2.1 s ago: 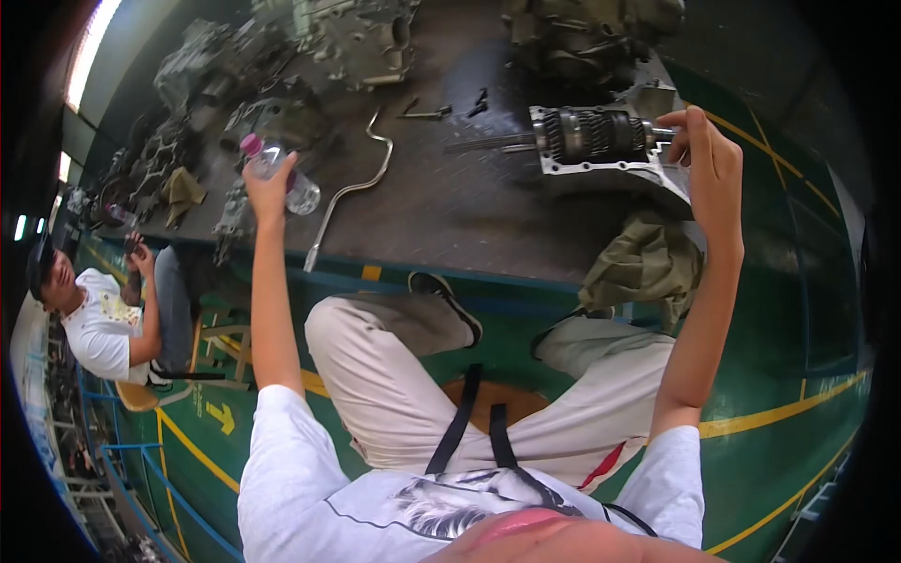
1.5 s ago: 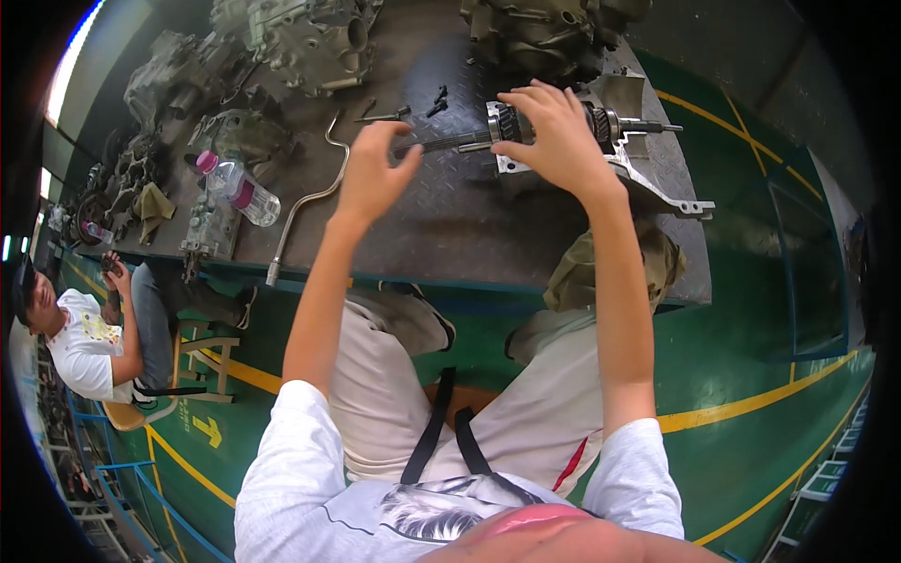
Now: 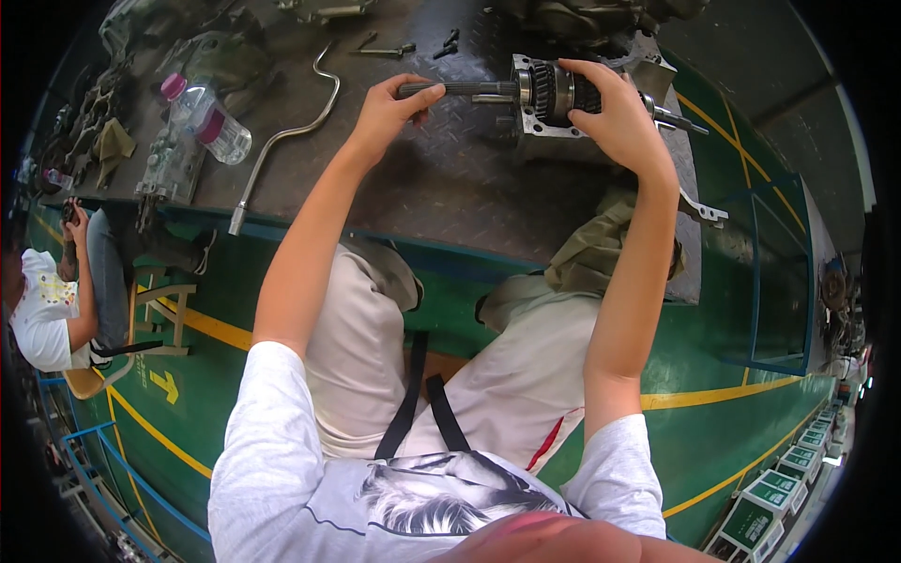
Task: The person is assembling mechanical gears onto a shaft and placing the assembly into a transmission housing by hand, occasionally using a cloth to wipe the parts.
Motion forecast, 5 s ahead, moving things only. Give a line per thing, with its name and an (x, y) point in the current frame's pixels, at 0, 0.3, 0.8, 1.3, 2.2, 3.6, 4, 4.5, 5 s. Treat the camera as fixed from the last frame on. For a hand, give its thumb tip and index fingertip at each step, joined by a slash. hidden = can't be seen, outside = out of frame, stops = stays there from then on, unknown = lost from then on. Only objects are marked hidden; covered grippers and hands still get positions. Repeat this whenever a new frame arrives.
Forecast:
steel gear shaft assembly: (563, 93) (562, 94) (560, 92) (574, 96) (582, 95) (571, 97) (567, 93) stops
left hand: (440, 90)/(436, 91) (439, 85)/(435, 97) (438, 73)/(433, 100) (437, 76)/(434, 91) (455, 96)/(451, 85) (462, 108)/(463, 78) (461, 103)/(461, 80) (469, 105)/(465, 81) (472, 105)/(466, 82)
right hand: (581, 111)/(568, 63) (587, 105)/(567, 63) (605, 79)/(598, 37) (699, 86)/(704, 81) (736, 105)/(735, 104) (575, 69)/(570, 66) (580, 70)/(572, 65) (584, 88)/(582, 69) (579, 96)/(581, 61)

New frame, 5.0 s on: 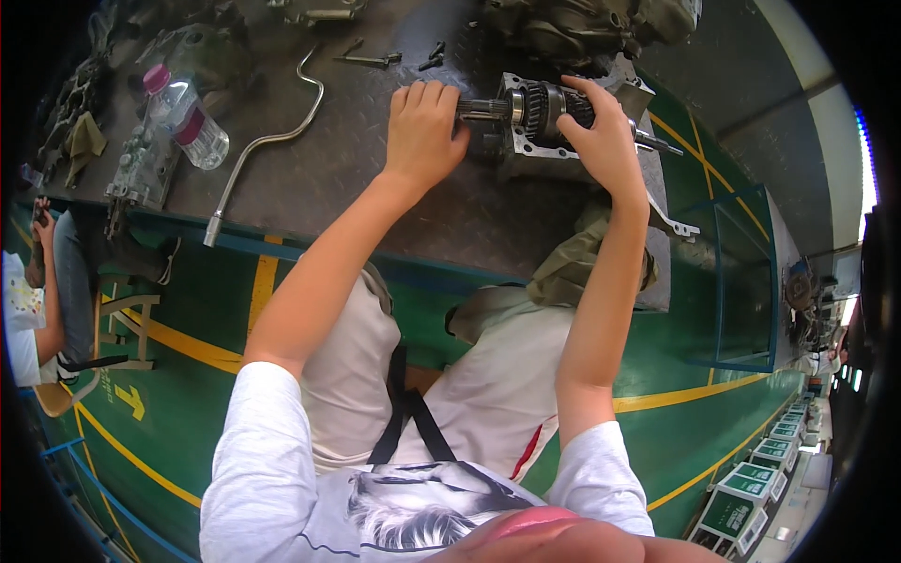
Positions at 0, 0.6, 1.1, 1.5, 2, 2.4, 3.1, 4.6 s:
left hand: (459, 121)/(456, 98) (461, 123)/(458, 97) (458, 127)/(457, 98) (464, 124)/(460, 97) (461, 122)/(458, 92) (460, 124)/(457, 98) (397, 100)/(397, 63) (451, 119)/(439, 114)
right hand: (567, 118)/(571, 84) (545, 137)/(551, 82) (547, 138)/(559, 85) (571, 140)/(579, 93) (563, 138)/(573, 78) (549, 146)/(547, 82) (606, 85)/(611, 64) (542, 78)/(545, 91)

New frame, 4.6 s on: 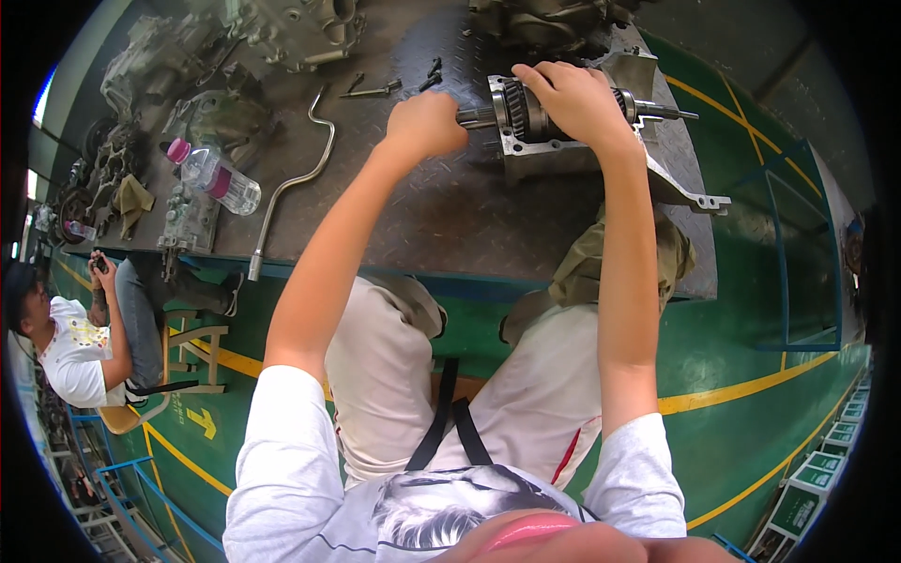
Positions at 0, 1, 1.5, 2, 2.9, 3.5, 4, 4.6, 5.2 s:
steel gear shaft assembly: (543, 113) (544, 115) (549, 110) (554, 103) (553, 104) (554, 101) (556, 107) (564, 106) (572, 105)
left hand: (454, 133)/(444, 129) (457, 123)/(443, 119) (454, 133)/(442, 131) (462, 124)/(452, 121) (456, 133)/(450, 126) (460, 127)/(453, 120) (465, 122)/(452, 113) (452, 127)/(443, 122) (462, 118)/(451, 117)
right hand: (523, 73)/(536, 84) (520, 76)/(532, 86) (589, 94)/(588, 85) (596, 97)/(595, 74) (587, 93)/(592, 71) (595, 98)/(596, 72) (712, 121)/(705, 98) (658, 133)/(654, 116) (664, 128)/(659, 104)

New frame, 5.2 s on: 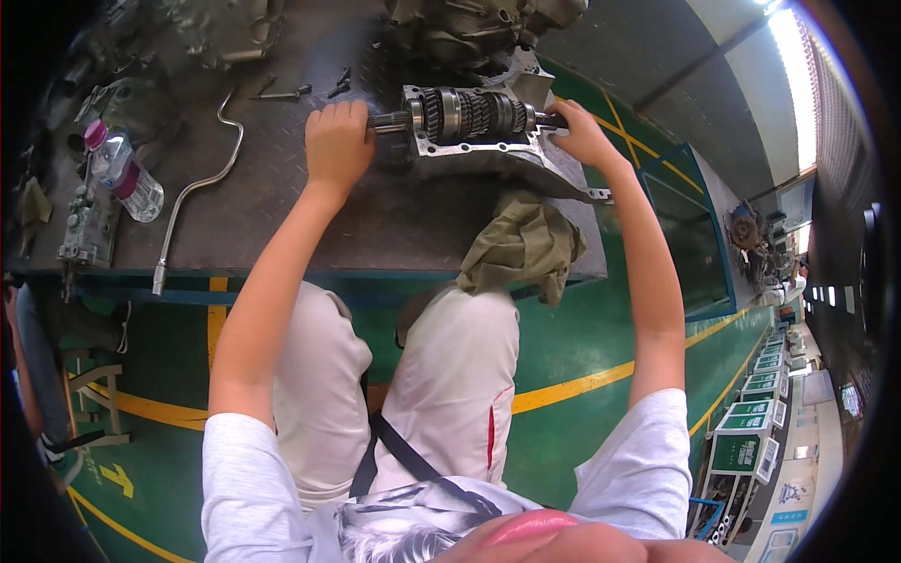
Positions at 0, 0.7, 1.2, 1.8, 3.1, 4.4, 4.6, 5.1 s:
left hand: (367, 124)/(358, 122) (348, 129)/(327, 105) (338, 115)/(339, 126) (335, 109)/(332, 140) (351, 144)/(352, 122) (350, 148)/(341, 135) (356, 146)/(344, 143) (363, 119)/(353, 118)
right hand: (551, 135)/(548, 114) (585, 114)/(582, 105) (582, 119)/(569, 114) (569, 120)/(559, 111) (556, 110)/(561, 126) (562, 118)/(554, 117) (563, 115)/(555, 119) (559, 111)/(556, 125)

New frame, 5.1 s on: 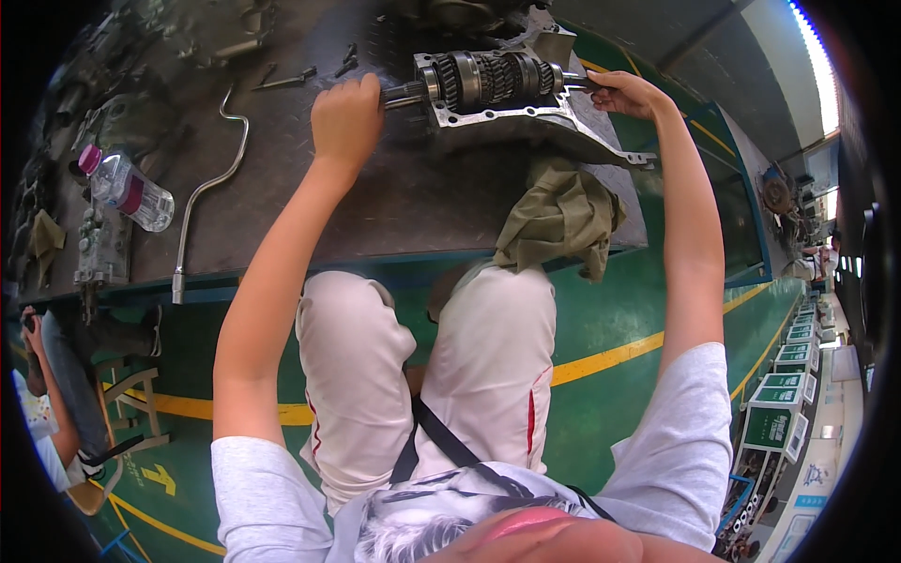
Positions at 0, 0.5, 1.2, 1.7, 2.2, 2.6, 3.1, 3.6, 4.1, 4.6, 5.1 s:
steel gear shaft assembly: (490, 79) (493, 79) (487, 80) (491, 81) (491, 79) (499, 81) (511, 73) (510, 75) (505, 73) (486, 67) (505, 74)
left hand: (379, 94)/(367, 94) (376, 125)/(365, 129) (379, 101)/(370, 95) (385, 116)/(374, 118) (388, 99)/(374, 97) (391, 103)/(382, 100) (404, 92)/(400, 95) (400, 102)/(393, 96) (395, 101)/(390, 92) (383, 114)/(381, 122) (399, 89)/(391, 92)
right hand: (589, 71)/(586, 87) (593, 73)/(584, 77) (574, 101)/(575, 86) (572, 88)/(569, 71) (576, 93)/(571, 81) (585, 92)/(580, 73) (599, 80)/(580, 67) (596, 79)/(580, 62) (587, 79)/(574, 65) (563, 68)/(552, 58) (590, 76)/(578, 64)

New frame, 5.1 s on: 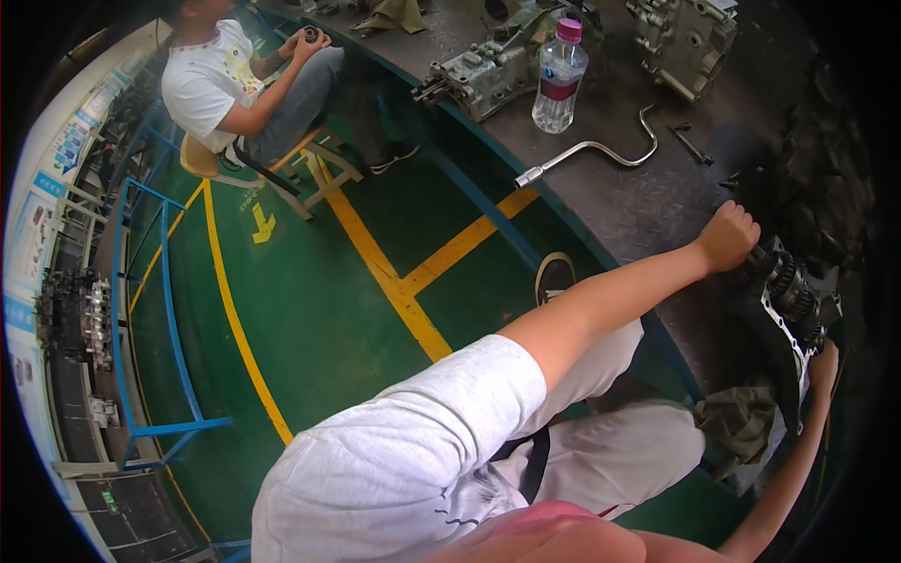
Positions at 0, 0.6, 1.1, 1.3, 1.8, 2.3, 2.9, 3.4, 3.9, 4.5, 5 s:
left hand: (748, 241)/(744, 237) (750, 254)/(747, 239) (747, 246)/(743, 234) (753, 261)/(748, 247) (764, 277)/(760, 260) (747, 249)/(745, 239) (749, 248)/(747, 238) (747, 249)/(744, 236) (746, 246)/(743, 240) (750, 258)/(743, 242) (749, 259)/(744, 242)
right hand: (823, 351)/(824, 335) (820, 343)/(818, 329) (820, 341)/(821, 329) (823, 352)/(822, 339) (827, 374)/(828, 357) (824, 349)/(824, 333) (825, 345)/(828, 331) (820, 344)/(820, 331) (819, 349)/(820, 335) (824, 351)/(825, 337) unknown

